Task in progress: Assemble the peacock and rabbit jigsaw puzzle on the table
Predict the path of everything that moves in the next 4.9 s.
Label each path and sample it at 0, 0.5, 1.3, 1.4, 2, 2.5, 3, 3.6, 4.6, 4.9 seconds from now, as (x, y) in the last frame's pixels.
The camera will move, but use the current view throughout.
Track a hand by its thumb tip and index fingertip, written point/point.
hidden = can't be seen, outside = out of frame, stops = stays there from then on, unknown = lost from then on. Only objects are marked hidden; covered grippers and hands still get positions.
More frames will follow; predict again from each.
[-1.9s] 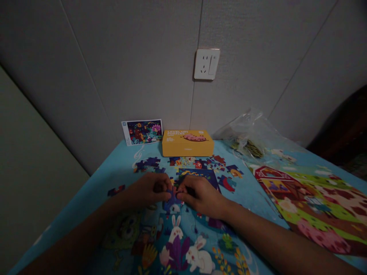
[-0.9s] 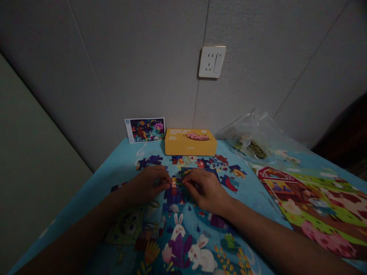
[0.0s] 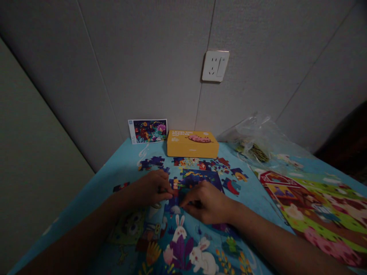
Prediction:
puzzle piece with yellow-orange shape: (239, 174) (239, 174) (239, 174) (239, 174) (239, 174) (239, 174) hidden hidden (233, 178) (233, 184)
left hand: (171, 197)/(171, 198) (171, 197)/(174, 194) (171, 198)/(176, 191) (172, 197)/(177, 191) (132, 159)/(139, 156) (148, 163)/(150, 163) (152, 166)/(153, 165) stops
right hand: (189, 209)/(180, 214) (190, 199)/(183, 200) (191, 182)/(195, 190) (192, 181)/(195, 188) (191, 182)/(197, 191) (192, 209)/(189, 209) (213, 165)/(211, 167) (229, 171)/(235, 165) (237, 192)/(236, 184) (238, 195)/(239, 188)

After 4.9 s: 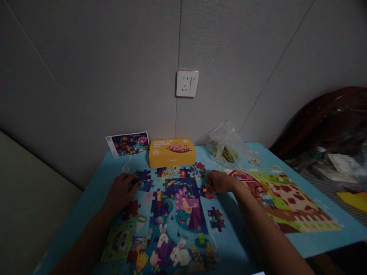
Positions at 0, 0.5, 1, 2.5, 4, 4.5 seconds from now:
puzzle piece with yellow-orange shape: (206, 188) (205, 176) (179, 183) (165, 196) (149, 187) (150, 185)
dark purple puzzle piece: (129, 181) (129, 181) (129, 181) (129, 181) (122, 180) (120, 180)
left hand: (138, 183)/(138, 179) (138, 183)/(139, 179) (138, 182)/(139, 179) (160, 196)/(163, 186) (148, 192)/(149, 181) (147, 187)/(150, 178)
right hand: (209, 197)/(211, 190) (204, 186)/(209, 183) (179, 189)/(185, 189) (172, 196)/(165, 184) (174, 191)/(170, 190) (175, 191)/(170, 190)

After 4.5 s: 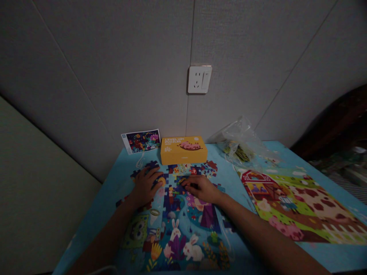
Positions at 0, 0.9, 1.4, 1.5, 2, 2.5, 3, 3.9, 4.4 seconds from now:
blue leaf-patterned puzzle piece: (205, 170) (205, 170) (204, 169) (203, 169) (209, 165) hidden hidden (224, 164) (224, 164)
navy puzzle piece: (151, 166) (144, 163) (141, 163) stops
left hand: (159, 182)/(162, 175) (155, 182)/(157, 175) (150, 178)/(153, 172) (155, 182)/(158, 175) (158, 183)/(163, 180) (159, 183)/(162, 181) (159, 183)/(163, 181) (159, 184)/(162, 181) (135, 170)/(134, 166)
right hand: (187, 188)/(182, 186) (186, 188)/(182, 188) (197, 172)/(193, 173) (206, 165)/(204, 163) (212, 164)/(210, 161) unknown

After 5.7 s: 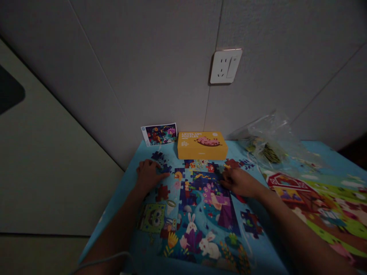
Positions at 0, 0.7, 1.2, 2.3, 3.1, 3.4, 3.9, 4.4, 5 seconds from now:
dark blue puzzle piece: (165, 168) (183, 173) (187, 175) (185, 174) (182, 174) (186, 175) stops
left hand: (167, 174)/(159, 169) (179, 174)/(177, 172) (178, 178)/(186, 172) (186, 183)/(188, 178) (177, 173)/(181, 171) (182, 178)/(185, 173) (182, 183)/(186, 178) (182, 179)/(187, 177) (177, 175)/(183, 172)
right hand: (222, 181)/(229, 185) (215, 184)/(222, 189) (213, 185)/(219, 189) stops

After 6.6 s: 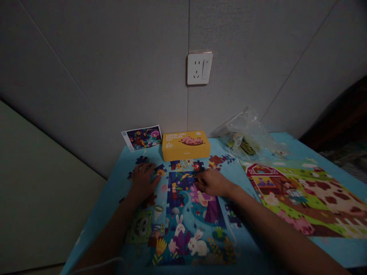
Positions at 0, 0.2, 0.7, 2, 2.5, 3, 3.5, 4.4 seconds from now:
puzzle piece with yellow-orange shape: (161, 172) (160, 172) (161, 175) (162, 178) stops
left hand: (158, 175)/(157, 166) (158, 176)/(157, 170) (159, 176)/(156, 171) (162, 182)/(166, 179) stops
right hand: (197, 183)/(204, 186) (197, 183)/(204, 186) (198, 184)/(205, 186) (195, 186)/(199, 186) (196, 186)/(199, 186) (197, 186)/(199, 187) (204, 184)/(203, 185) (178, 246)/(163, 230)

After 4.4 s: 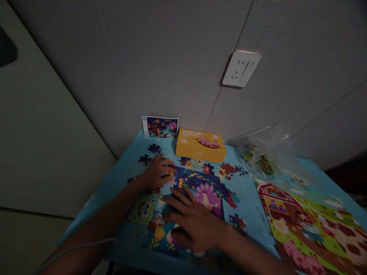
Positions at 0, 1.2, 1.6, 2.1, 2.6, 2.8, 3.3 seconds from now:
dark purple puzzle piece: (144, 160) (145, 155) (162, 178) (159, 175) stops
left hand: (171, 176)/(176, 172) (153, 156)/(151, 154) (172, 190)/(181, 177) (164, 183)/(160, 176) (162, 178)/(162, 170) (163, 176)/(163, 169) (164, 185)/(163, 177)
right hand: (176, 238)/(165, 219) (182, 216)/(178, 217) (182, 216)/(175, 213) stops

